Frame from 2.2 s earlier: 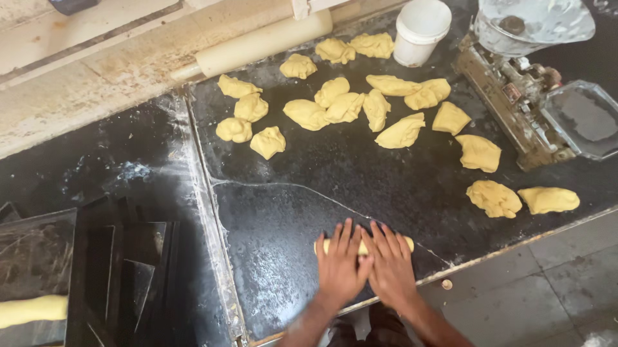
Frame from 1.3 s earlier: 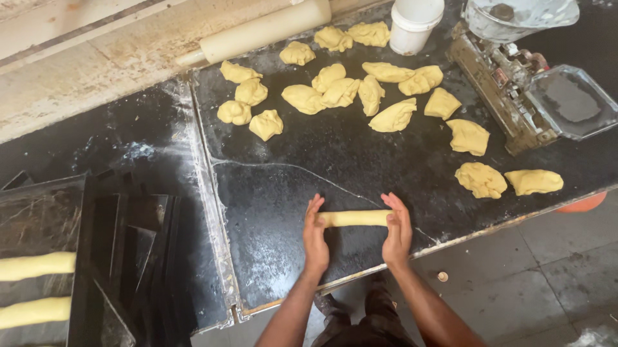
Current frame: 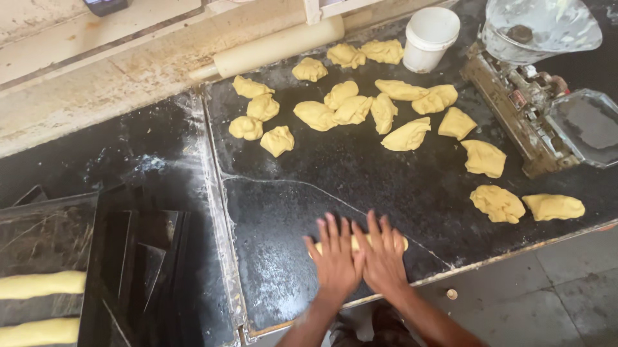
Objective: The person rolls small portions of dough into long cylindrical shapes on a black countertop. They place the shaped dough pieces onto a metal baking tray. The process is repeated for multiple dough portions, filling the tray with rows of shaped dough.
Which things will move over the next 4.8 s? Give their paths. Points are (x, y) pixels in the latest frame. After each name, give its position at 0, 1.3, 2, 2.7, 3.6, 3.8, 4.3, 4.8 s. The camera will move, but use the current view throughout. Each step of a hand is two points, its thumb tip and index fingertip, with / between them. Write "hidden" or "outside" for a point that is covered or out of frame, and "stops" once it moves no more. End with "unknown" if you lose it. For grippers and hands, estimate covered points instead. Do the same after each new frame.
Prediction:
yellow dough piece: (358, 245) (353, 248) (70, 300) (23, 232) (22, 234) (19, 253) stops
yellow dough piece: (277, 141) (277, 141) (277, 141) (277, 141) (277, 141) (277, 141) (264, 144) (330, 238)
left hand: (363, 247)/(341, 217) (325, 267)/(323, 251) (18, 334)/(27, 296) (8, 246)/(10, 215) (13, 251)/outside outside outside/(140, 321) (264, 273)/(258, 253)
right hand: (354, 252)/(355, 222) (381, 256)/(381, 242) (139, 280)/(124, 251) (63, 238)/(63, 211) (74, 242)/(76, 213) (136, 231)/(143, 224) (263, 150)/(258, 129) (319, 221)/(321, 208)

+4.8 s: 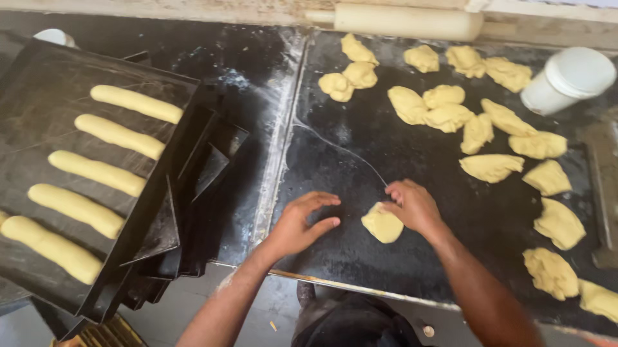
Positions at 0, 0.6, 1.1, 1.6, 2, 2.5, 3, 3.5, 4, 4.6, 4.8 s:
yellow dough piece: (382, 223) (371, 258) (432, 323) (395, 263) (387, 265) (402, 229) (400, 222) (396, 254) (398, 262) (388, 248) (390, 245)
left hand: (336, 222)/(336, 203) (360, 249)/(365, 238) (396, 329)/(439, 282) (402, 213)/(387, 189) (397, 267)/(393, 227) (409, 217)/(403, 211) (405, 203)/(399, 192) (390, 284)/(393, 249) (373, 249)/(366, 239) (374, 273)/(383, 243) (380, 258)/(381, 237)
right hand: (381, 203)/(387, 193) (362, 257)/(378, 254) (418, 313)/(434, 290) (399, 231)/(406, 217) (389, 259)/(396, 229) (405, 215)/(404, 210) (404, 208)/(407, 202) (393, 286)/(399, 252) (426, 268)/(432, 257) (383, 271)/(391, 248) (388, 264)/(391, 244)

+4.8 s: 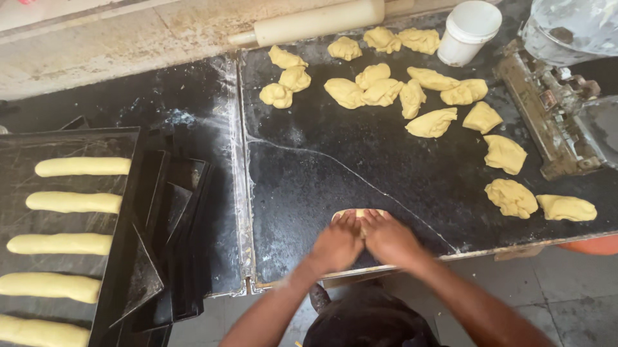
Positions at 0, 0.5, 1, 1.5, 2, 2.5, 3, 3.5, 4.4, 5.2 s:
yellow dough piece: (361, 217) (363, 226) (360, 229) (363, 227) (360, 234) (351, 242) (359, 238) (367, 234) (370, 210) (369, 224)
left hand: (356, 232)/(352, 213) (358, 198)/(353, 197) (358, 264)/(357, 235) (365, 270)/(357, 231) (285, 228)/(292, 217) (335, 201)/(335, 192) (367, 227)/(348, 199) (372, 236)/(357, 206) (380, 211)/(370, 180) (342, 234)/(337, 212)
right hand: (365, 235)/(363, 216) (361, 195)/(365, 196) (369, 249)/(365, 237) (364, 253)/(366, 231) (316, 212)/(321, 189) (361, 211)/(362, 191) (364, 231)/(365, 206) (368, 238)/(368, 212) (368, 214)/(369, 181) (389, 235)/(396, 216)

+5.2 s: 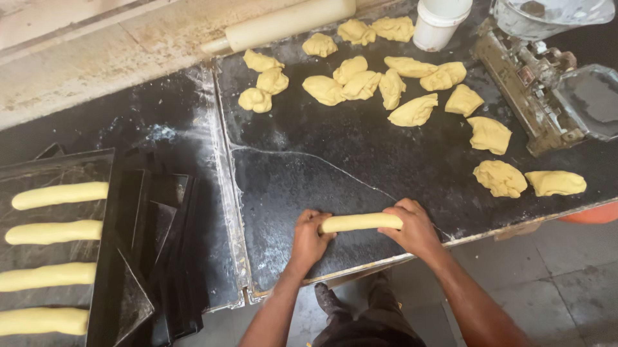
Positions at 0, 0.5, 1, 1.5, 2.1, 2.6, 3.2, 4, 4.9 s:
yellow dough piece: (361, 223) (353, 215) (353, 218) (354, 219) (356, 217) (350, 227) (292, 234) outside outside
left hand: (335, 234)/(328, 213) (351, 205)/(338, 182) (354, 209)/(335, 182) (356, 213)/(341, 186) (325, 218)/(313, 195) (322, 246)/(315, 218) (259, 264)/(250, 241) outside outside
right hand: (382, 232)/(387, 213) (346, 209)/(348, 184) (350, 217)/(351, 190) (353, 215)/(353, 189) (381, 219)/(386, 193) (378, 238)/(381, 211) (316, 234)/(297, 211) outside outside

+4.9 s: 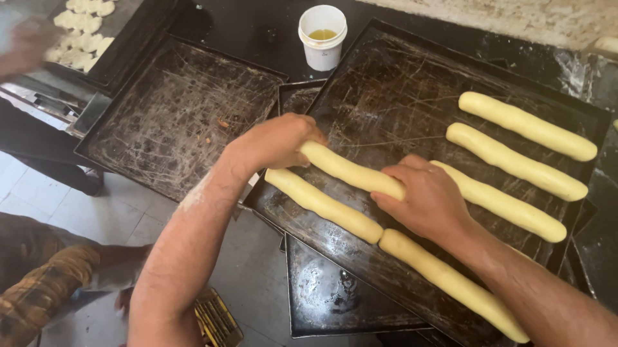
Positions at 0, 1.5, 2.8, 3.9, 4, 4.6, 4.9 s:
yellow dough piece: (351, 173) (381, 201) (381, 201) hidden hidden hidden hidden
left hand: (304, 166)/(327, 150) outside outside outside outside outside outside
right hand: (377, 200)/(385, 179) outside outside outside outside outside outside

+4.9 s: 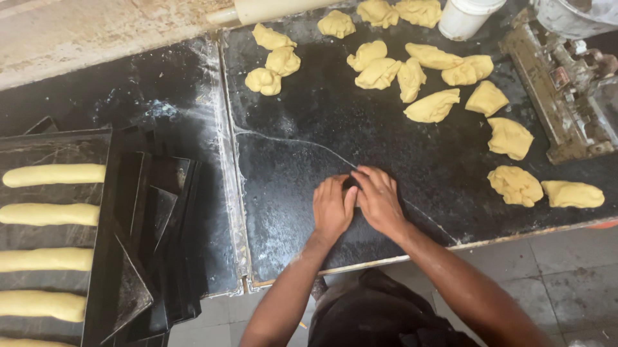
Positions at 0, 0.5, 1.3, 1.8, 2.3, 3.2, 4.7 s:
yellow dough piece: (352, 220) (353, 193) (354, 225) (349, 224) (350, 221) (355, 227) (332, 236)
left hand: (357, 196)/(348, 181) (353, 183)/(346, 185) (325, 225)/(314, 215) (313, 223)/(308, 215) (350, 247)/(343, 214) (346, 224)/(345, 217) (278, 225)/(284, 216)
right hand: (358, 200)/(356, 182) (350, 184)/(352, 185) (387, 218)/(391, 203) (388, 221)/(390, 207) (350, 244)/(351, 215) (355, 217)/(351, 213) (332, 212)/(334, 182)

